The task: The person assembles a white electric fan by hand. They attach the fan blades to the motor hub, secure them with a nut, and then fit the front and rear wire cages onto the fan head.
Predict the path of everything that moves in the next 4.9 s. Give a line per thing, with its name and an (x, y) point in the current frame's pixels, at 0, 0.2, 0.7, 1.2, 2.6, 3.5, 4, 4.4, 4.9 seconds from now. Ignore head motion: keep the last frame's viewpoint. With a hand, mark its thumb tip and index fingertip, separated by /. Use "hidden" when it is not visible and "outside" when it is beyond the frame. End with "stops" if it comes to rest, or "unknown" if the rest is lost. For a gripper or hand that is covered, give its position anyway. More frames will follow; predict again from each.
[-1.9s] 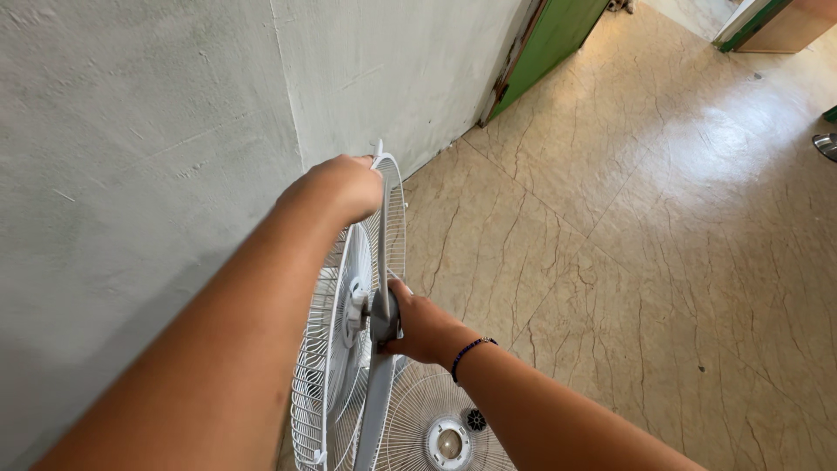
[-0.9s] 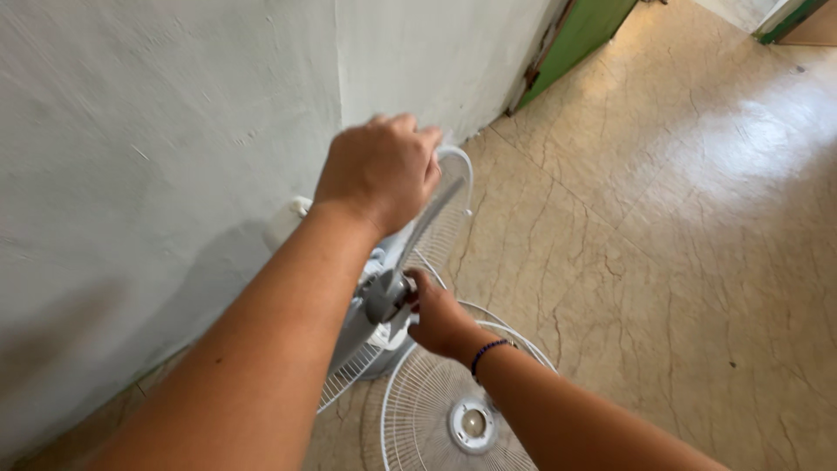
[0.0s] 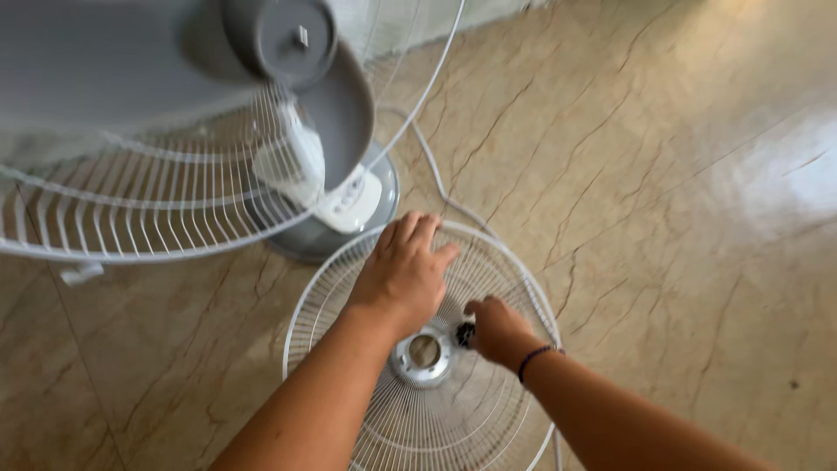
gray blade nut: (466, 335) (457, 343) (448, 319) (443, 190) (335, 44) (332, 51) (344, 79) (338, 68) (338, 70)
gray three-blade propeller: (285, 39) (285, 39) (285, 39) (285, 39) (330, 98) (336, 102) (338, 114) (339, 110) (348, 122)
left hand: (440, 278)/(451, 247) (434, 296)/(441, 265) (421, 300)/(435, 273) (416, 207)/(410, 200) (203, 156)/(206, 143) (188, 87)/(167, 79) (164, 61)/(171, 97) (159, 57)/(170, 95) (162, 73)/(184, 104)
right hand: (469, 341)/(467, 312) (458, 364)/(460, 318) (446, 317)/(465, 307) (434, 210)/(440, 182) (323, 81)/(354, 75) (317, 93)/(358, 77) (350, 94)/(368, 111) (332, 96)/(364, 88) (327, 111)/(364, 93)

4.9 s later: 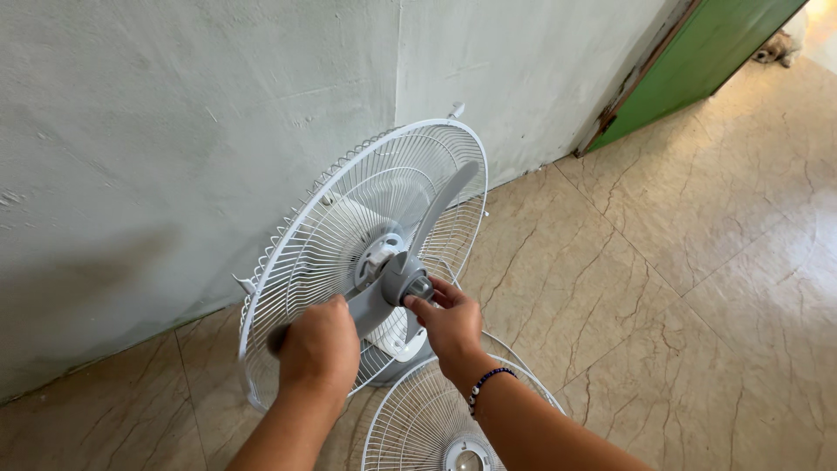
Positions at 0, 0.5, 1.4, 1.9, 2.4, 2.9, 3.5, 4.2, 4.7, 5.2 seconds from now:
gray blade nut: (418, 288) (413, 312) (479, 465) (479, 465) (463, 440) (464, 435) (452, 386) (373, 304) (329, 274) (328, 264)
gray three-blade propeller: (402, 279) (398, 283) (401, 258) (401, 258) (401, 258) (401, 258) (401, 258) (398, 263) (401, 273) (403, 270)
left hand: (335, 309)/(338, 317) (325, 306)/(329, 317) (419, 346)/(411, 343) (419, 407)/(413, 399) (418, 423)/(413, 420) (427, 429)/(422, 426) (414, 394)/(406, 384) (328, 304)/(334, 296) (327, 301)/(329, 296) (330, 304)/(334, 287)
right hand: (408, 303)/(424, 281) (458, 272)/(462, 273) (481, 345)/(487, 345) (486, 444)/(493, 425) (471, 457)/(480, 431) (468, 444)/(474, 425) (450, 379)/(456, 351) (406, 319)/(423, 295) (386, 300)/(407, 273) (383, 293)/(413, 269)

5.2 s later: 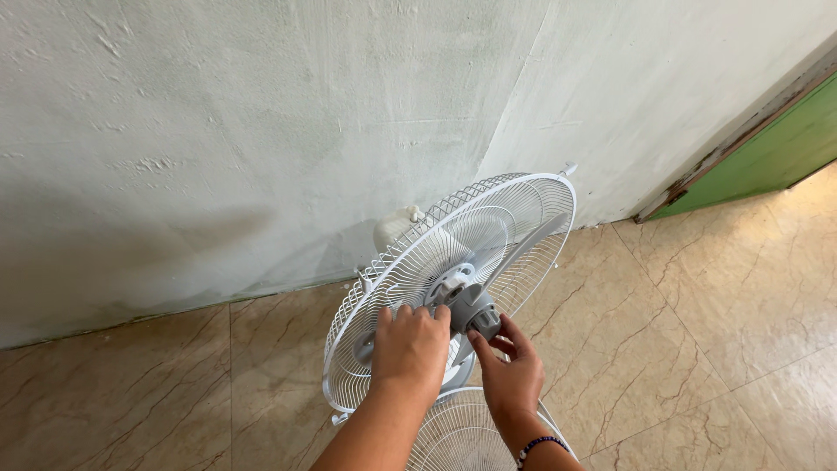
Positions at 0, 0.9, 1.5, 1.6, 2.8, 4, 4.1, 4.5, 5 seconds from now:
gray blade nut: (484, 322) (497, 318) (497, 320) (495, 321) (502, 335) (491, 321) (494, 323) (495, 323) (498, 314)
left hand: (433, 338)/(437, 322) (432, 333)/(449, 307) (432, 331)/(448, 304) (432, 332)/(447, 310) (436, 332)/(451, 311) (431, 326)/(442, 305) (433, 326)/(435, 319) (428, 327)/(430, 320) (425, 329)/(424, 334)
right hand: (473, 336)/(500, 318) (479, 334)/(503, 322) (476, 338)/(501, 311) (475, 335)/(496, 310) (559, 318)/(529, 312) (497, 313)/(482, 337) (486, 309)/(476, 332) (478, 328)/(488, 332) (473, 333)/(494, 341)

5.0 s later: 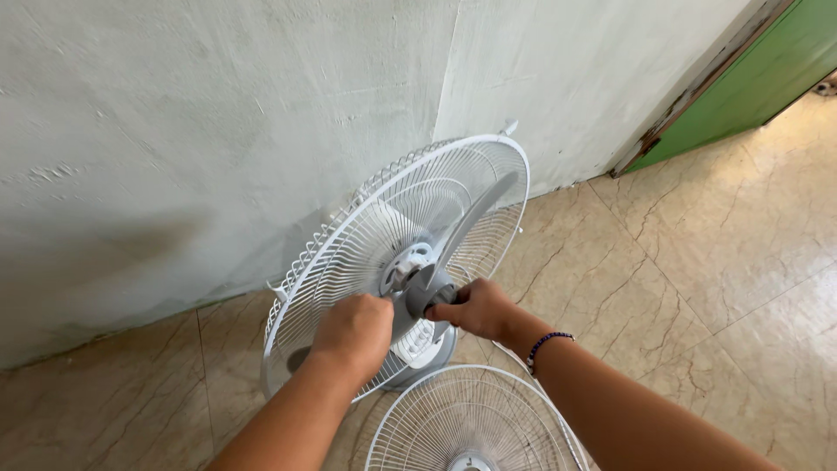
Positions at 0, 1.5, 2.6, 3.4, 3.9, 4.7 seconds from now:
gray blade nut: (443, 297) (473, 319) (473, 319) (473, 319) (473, 319) hidden
white front wire cage: (469, 445) (469, 445) outside outside outside (773, 441)
left hand: (375, 321)/(376, 326) outside/(489, 447) outside/(554, 463) (501, 405)/(516, 434) (529, 344)/(534, 378) (551, 284)/(552, 323)
right hand: (429, 318)/(454, 323) outside/(523, 454) (564, 414)/(576, 421) (603, 370)/(613, 360) (639, 340)/(643, 321) (662, 303)/(695, 271)

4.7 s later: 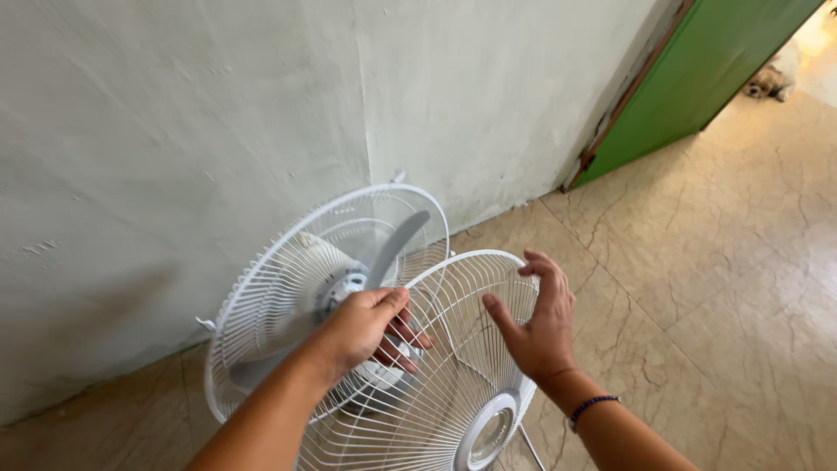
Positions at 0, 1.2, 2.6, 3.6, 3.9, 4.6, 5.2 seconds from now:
white front wire cage: (445, 379) (336, 311) (328, 309) (300, 307) (296, 303) (276, 301) (291, 268)
left hand: (402, 288)/(407, 320) (373, 239)/(376, 238) (331, 268)/(332, 268) (278, 220)/(288, 218) (274, 224)/(290, 214) (271, 226)/(279, 216) (268, 214)/(272, 215)
right hand: (488, 296)/(517, 268) (419, 198)/(430, 208) (401, 197)/(413, 206) (366, 176)/(382, 190) stops

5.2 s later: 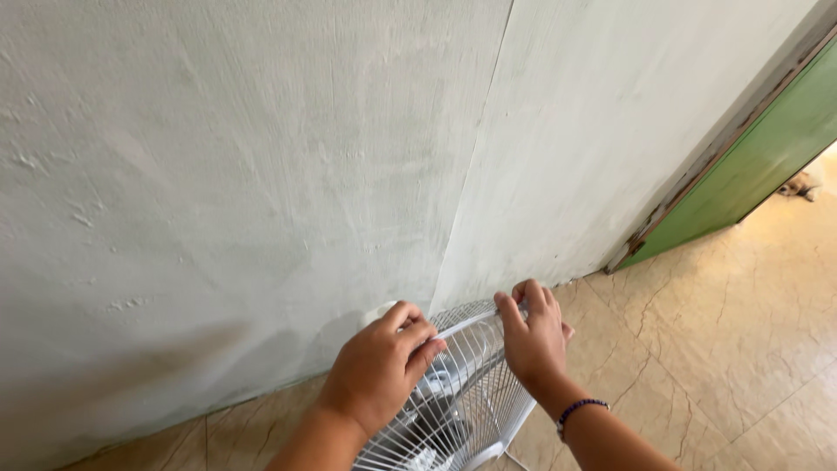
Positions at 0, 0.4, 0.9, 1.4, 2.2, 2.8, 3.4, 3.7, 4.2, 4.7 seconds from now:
white front wire cage: (464, 406) (462, 388) (470, 383) (474, 374) (462, 388) (463, 388) (456, 392) (453, 397) stops
left hand: (442, 345)/(431, 338) (444, 336)/(436, 336) (443, 336)/(432, 333) (440, 337)/(433, 330) (443, 334)/(442, 322) (443, 336)/(441, 323) (446, 336)/(443, 326) (448, 336)/(445, 327) (451, 342)/(447, 338) (458, 340)/(441, 336)
right hand: (503, 296)/(514, 304) (502, 290)/(511, 300) (500, 290)/(512, 300) (509, 286)/(518, 281) (532, 288)/(513, 279) (534, 292)/(528, 283) (533, 298)/(524, 294) (531, 297)/(526, 296) (534, 299)/(526, 300) (536, 299)/(538, 305)

